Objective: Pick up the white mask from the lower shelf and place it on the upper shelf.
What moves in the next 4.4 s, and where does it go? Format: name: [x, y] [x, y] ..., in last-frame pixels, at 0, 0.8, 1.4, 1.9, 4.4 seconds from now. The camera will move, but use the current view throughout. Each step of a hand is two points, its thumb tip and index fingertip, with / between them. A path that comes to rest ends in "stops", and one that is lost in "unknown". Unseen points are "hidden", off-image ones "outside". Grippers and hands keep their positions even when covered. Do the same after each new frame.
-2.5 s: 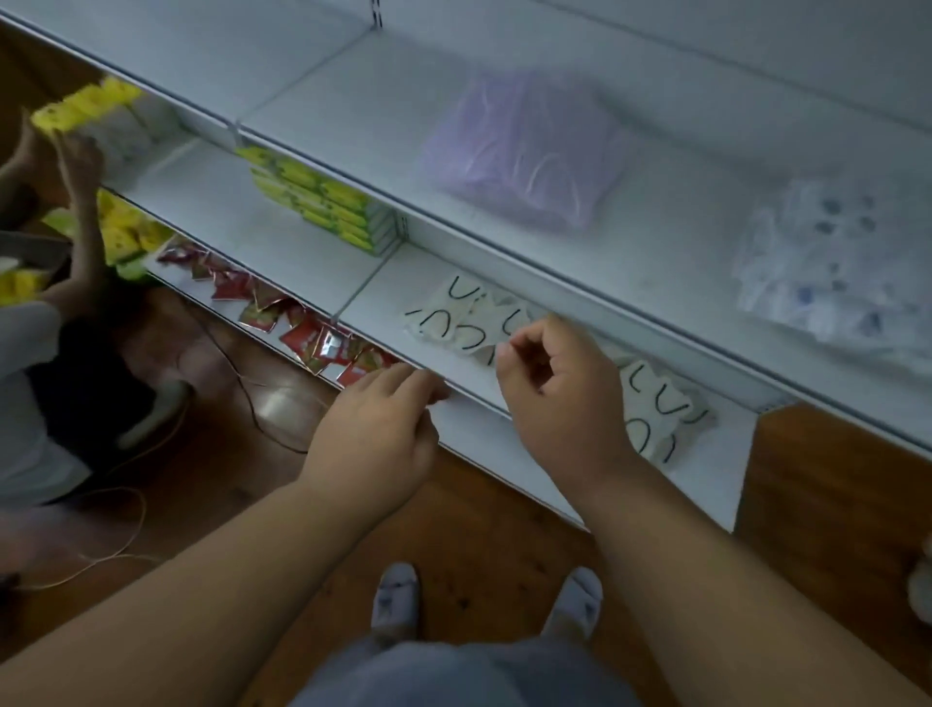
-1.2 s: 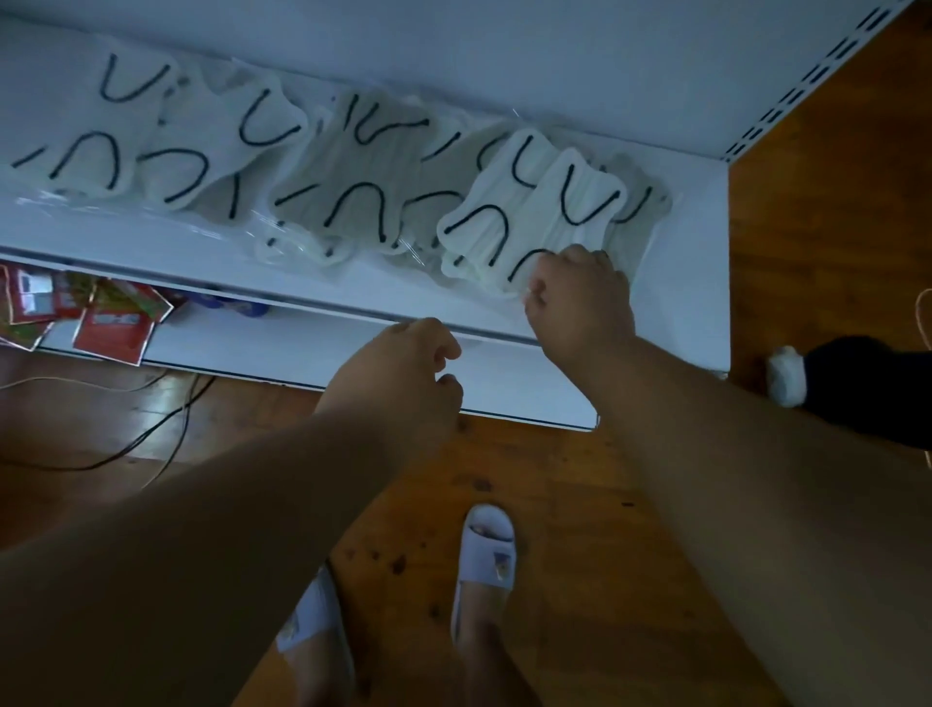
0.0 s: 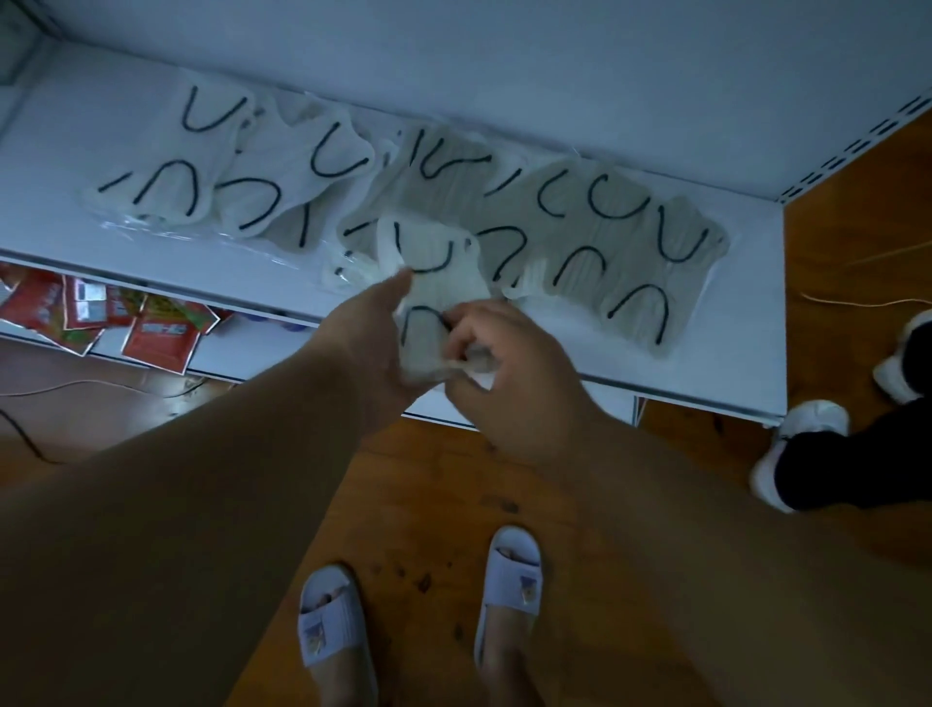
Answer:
stack of white masks: [430, 292] [220, 312] [26, 278] [40, 244] [42, 231]
left hand: [415, 276]/[451, 304] [159, 324]/[159, 330] [24, 297]/[33, 299] [22, 248]/[47, 269] [30, 211]/[115, 247]
right hand: [448, 368]/[449, 358] [261, 330]/[266, 325] [133, 210]/[154, 181] [92, 181]/[101, 187] [44, 257]/[75, 288]

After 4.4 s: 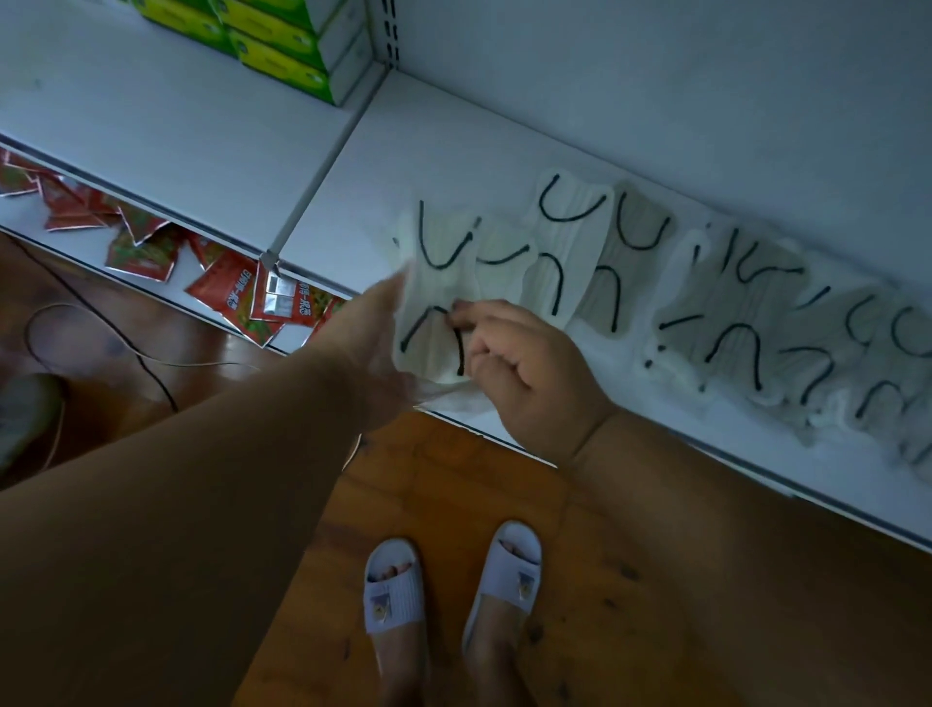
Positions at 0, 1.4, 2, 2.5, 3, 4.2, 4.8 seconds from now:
stack of white masks: [441, 299] [720, 609] hidden hidden hidden hidden hidden
left hand: [435, 277]/[467, 311] [612, 605]/[625, 564] unknown
right hand: [473, 340]/[472, 366] [751, 603]/[731, 529] unknown

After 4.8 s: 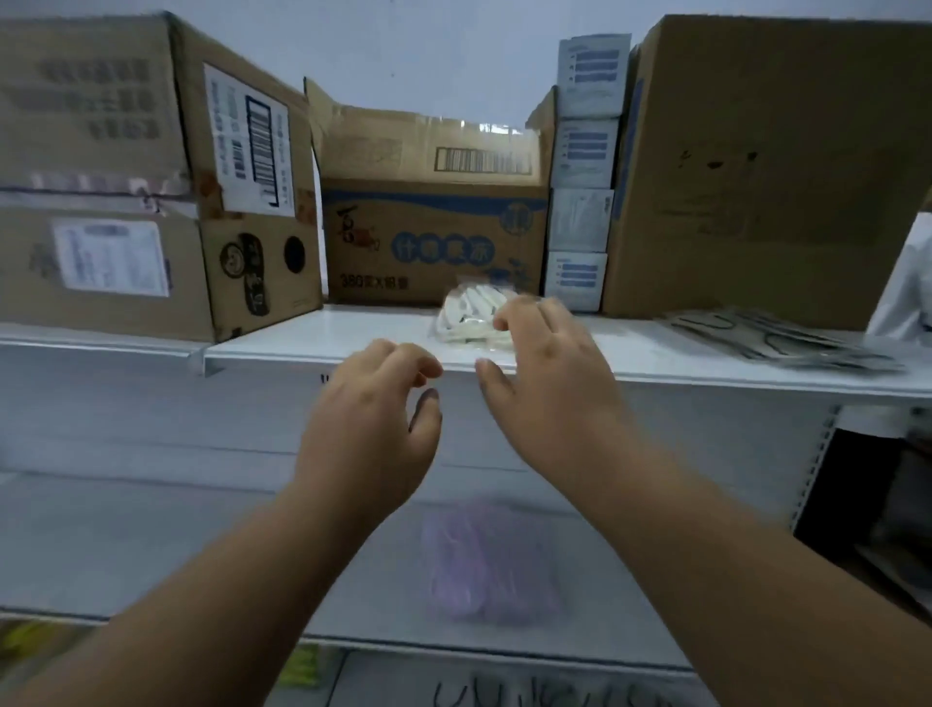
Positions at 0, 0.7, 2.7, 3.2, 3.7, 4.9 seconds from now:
left hand: [435, 387]/[438, 366] outside unknown
right hand: [482, 354]/[496, 320] outside outside outside outside outside

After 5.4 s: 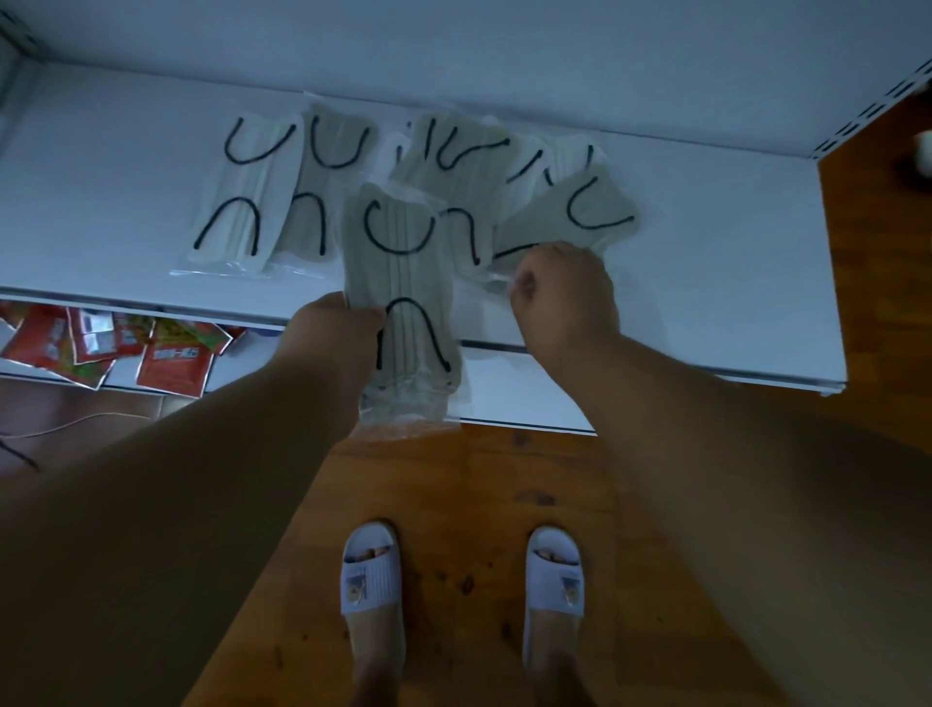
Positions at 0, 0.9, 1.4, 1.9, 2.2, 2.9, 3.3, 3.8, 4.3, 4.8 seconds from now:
thick stack of grey masks: [403, 299] [330, 294] [345, 299] [342, 299] [376, 371] hidden hidden hidden hidden hidden
left hand: [382, 304]/[388, 308] [317, 300]/[318, 301] [333, 307]/[335, 309] [347, 318]/[346, 307] [323, 396]/[338, 376] unknown
right hand: [522, 277]/[523, 280] [437, 284]/[440, 248] [468, 249]/[473, 263] [377, 287]/[426, 271] [394, 368]/[403, 369] unknown

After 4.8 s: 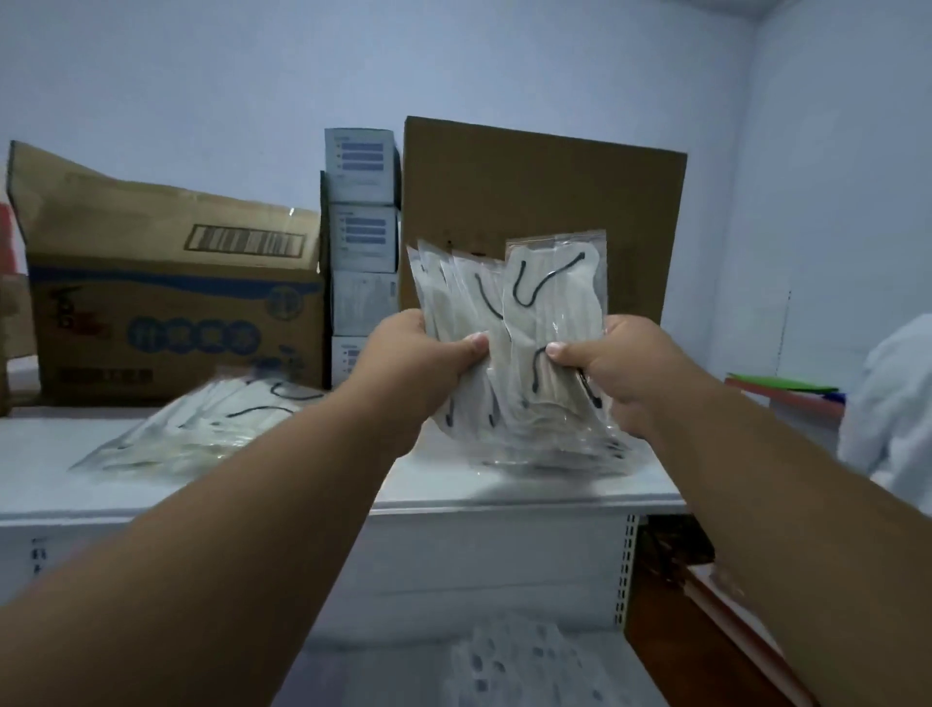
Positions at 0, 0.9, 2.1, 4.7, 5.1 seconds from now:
thick stack of grey masks: [517, 350] [483, 427] hidden hidden hidden
left hand: [487, 332]/[467, 331] [462, 398]/[460, 380] outside outside outside
right hand: [543, 353]/[554, 348] [485, 394]/[492, 389] outside outside outside

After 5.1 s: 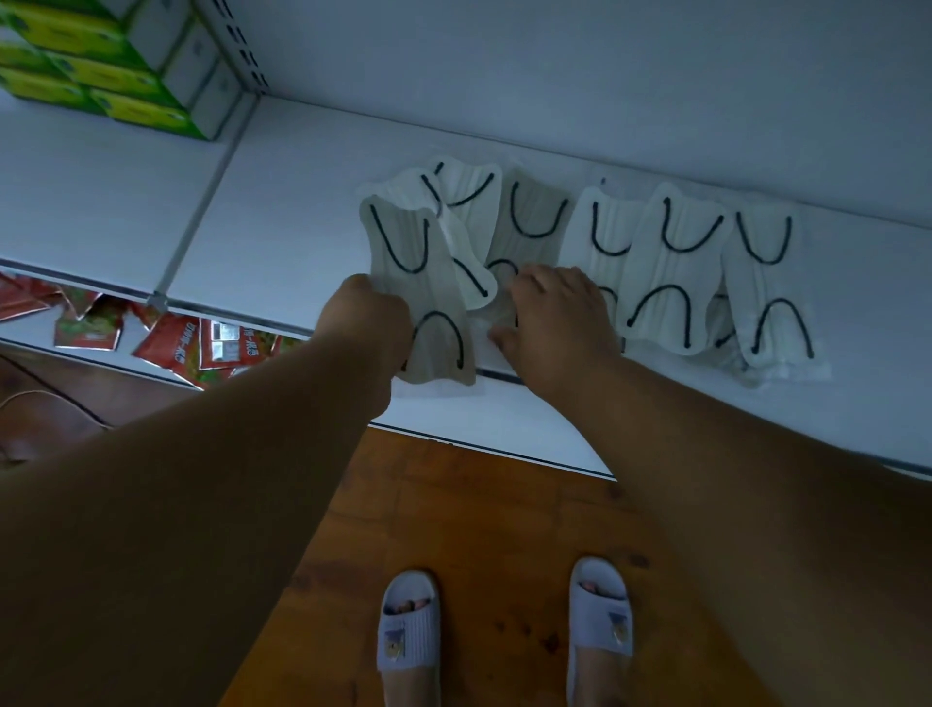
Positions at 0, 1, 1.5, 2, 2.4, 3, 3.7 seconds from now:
thin stack of grey masks: [419, 292] [506, 322] [590, 377] [571, 346] [607, 335] [565, 342] [472, 321]
white mask with black loops: [600, 251] [600, 251] [600, 251] [600, 251] [600, 251] [600, 251] [529, 246]
right hand: [499, 322]/[514, 282] [545, 390]/[543, 400] [707, 370]/[722, 329] [801, 315]/[786, 329] [651, 417]/[637, 401] [616, 365]/[607, 373] [545, 337]/[533, 312]

